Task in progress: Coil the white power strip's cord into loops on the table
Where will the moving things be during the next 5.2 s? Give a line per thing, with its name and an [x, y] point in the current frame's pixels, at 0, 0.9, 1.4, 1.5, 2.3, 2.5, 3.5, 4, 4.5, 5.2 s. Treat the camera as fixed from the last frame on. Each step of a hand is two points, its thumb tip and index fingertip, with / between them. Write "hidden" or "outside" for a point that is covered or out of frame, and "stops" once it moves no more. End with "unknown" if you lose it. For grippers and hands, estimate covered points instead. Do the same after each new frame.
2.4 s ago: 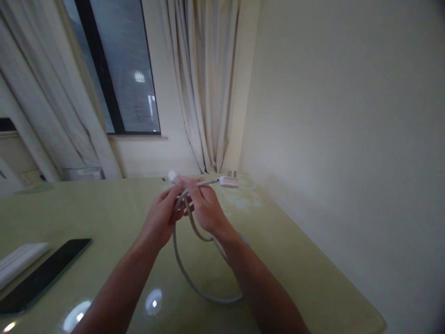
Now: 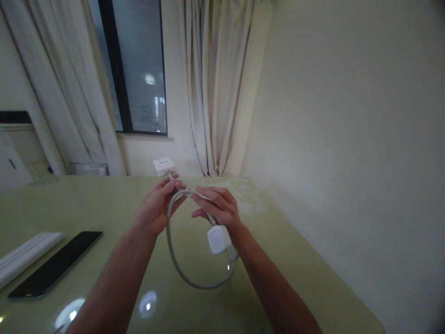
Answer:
white power strip with cord: [165, 166] [97, 148] [209, 183] [217, 188] [215, 222] [217, 223] [226, 216] [215, 222] [208, 217] [208, 188]
left hand: [180, 182]/[179, 176] [121, 173]/[121, 171] [194, 191]/[197, 185] [199, 191]/[203, 187] [199, 196]/[195, 196] [192, 197]/[198, 201] [205, 203]/[200, 198] [201, 197]/[197, 190] [199, 197]/[196, 189] [196, 191]/[191, 190]
right hand: [192, 213]/[188, 200] [286, 177]/[281, 183] [237, 169]/[223, 176] [223, 174]/[213, 181] [201, 202]/[199, 200] [204, 200]/[201, 198] [215, 204]/[210, 200] [208, 207]/[206, 201] [202, 204]/[206, 210] [222, 186]/[210, 176]

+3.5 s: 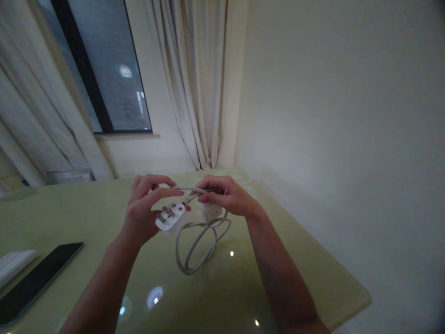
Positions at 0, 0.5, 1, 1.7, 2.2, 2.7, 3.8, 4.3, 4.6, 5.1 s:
white power strip with cord: [211, 210] [198, 218] [191, 213] [187, 181] [191, 172] [209, 169] [227, 168] [220, 178] [225, 174] [200, 157]
left hand: [186, 199]/[181, 194] [181, 192]/[175, 185] [179, 192]/[175, 185] [174, 187]/[168, 187] [185, 193]/[182, 191] [196, 203]/[196, 203] [122, 171]/[140, 189] [141, 165]/[150, 192] [106, 157]/[119, 194] [133, 164]/[149, 165]
right hand: [197, 198]/[192, 195] [187, 203]/[186, 196] [184, 200]/[188, 206] [202, 177]/[188, 168] [198, 181]/[203, 164] [214, 177]/[221, 165] [223, 173]/[228, 166] [224, 171]/[228, 174] [229, 168]/[232, 170] [204, 178]/[222, 150]

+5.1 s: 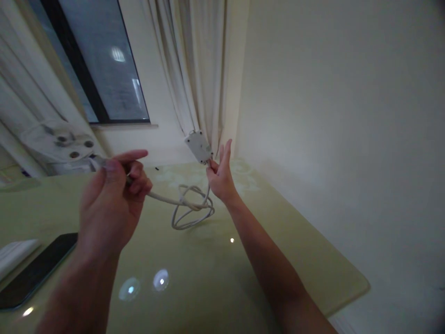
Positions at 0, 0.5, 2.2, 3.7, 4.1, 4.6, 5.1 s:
white power strip with cord: [199, 147] [172, 181] [247, 127] [242, 143] [205, 178] [215, 167] [222, 156]
left hand: [124, 153]/[142, 155] [153, 163]/[159, 166] [178, 181]/[177, 181] [184, 177]/[186, 176] [198, 181]/[194, 186] [179, 205]/[174, 216] [173, 173]/[177, 181]
right hand: [204, 169]/[222, 140] [184, 187]/[181, 185] [240, 145]/[234, 145] [211, 160]/[214, 160] [194, 178]/[200, 183] [206, 168]/[208, 166] [205, 161]/[209, 165]

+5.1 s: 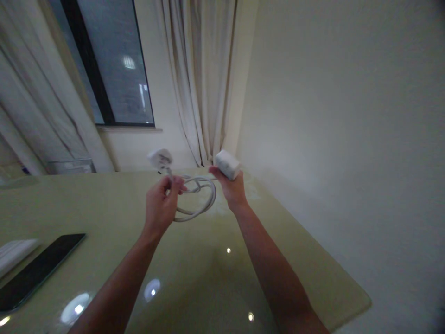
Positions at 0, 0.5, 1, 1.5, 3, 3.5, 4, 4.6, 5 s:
white power strip with cord: [227, 164] [252, 157] [175, 193] [152, 247] [98, 236] [129, 256] [129, 256] [129, 256] [143, 253]
left hand: [180, 178]/[182, 186] [130, 177]/[135, 179] [145, 196]/[149, 200] [154, 218]/[146, 227] [158, 216]/[153, 201] unknown
right hand: [211, 168]/[215, 172] [235, 157]/[237, 165] [168, 205]/[171, 206] [165, 240]/[161, 233] [186, 228]/[187, 223] unknown

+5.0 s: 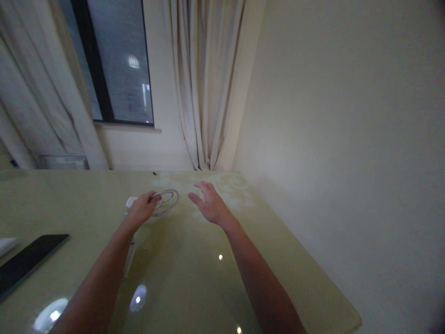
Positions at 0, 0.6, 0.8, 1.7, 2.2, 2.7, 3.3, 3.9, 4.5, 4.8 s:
white power strip with cord: [129, 258] [177, 255] [180, 258] [164, 243] [156, 243] [154, 228] [214, 220] [212, 221] [223, 220] [216, 217]
left hand: [160, 196]/[159, 201] [171, 168]/[173, 173] [171, 174]/[175, 171] [195, 183]/[189, 169] [190, 191]/[189, 178] [180, 184]/[175, 164] [215, 212]/[215, 183] [214, 212]/[223, 202] [183, 177]/[184, 182] [170, 180]/[169, 181]
right hand: [188, 193]/[192, 185] [201, 185]/[199, 185] [205, 178]/[206, 187] [206, 174]/[204, 181] [210, 179]/[205, 176] [218, 186]/[209, 179] [215, 183]/[211, 170] [229, 167]/[228, 176] [259, 163]/[255, 174] [252, 166]/[242, 171]

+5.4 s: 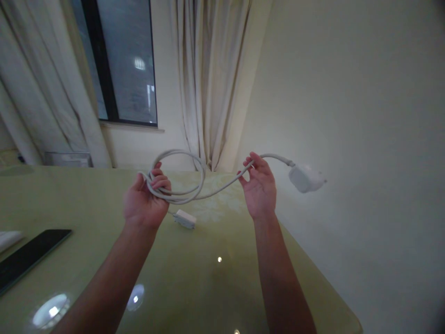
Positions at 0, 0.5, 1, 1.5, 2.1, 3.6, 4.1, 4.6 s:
white power strip with cord: [185, 220] [181, 226] [186, 211] [179, 225] [186, 209] [171, 245] [170, 243] [167, 247]
left hand: [144, 173]/[154, 160] [150, 181]/[163, 172] [167, 186]/[181, 183] [144, 174]/[152, 169] [167, 190]/[171, 187] [180, 175]/[184, 164] [192, 178]/[188, 170] [181, 171]/[173, 170]
right hand: [251, 170]/[253, 156] [247, 177]/[242, 179] [242, 180]/[237, 186] [237, 167]/[242, 180] [228, 191]/[232, 204] [197, 187]/[194, 168] [192, 189]/[195, 176] [185, 199]/[194, 174]

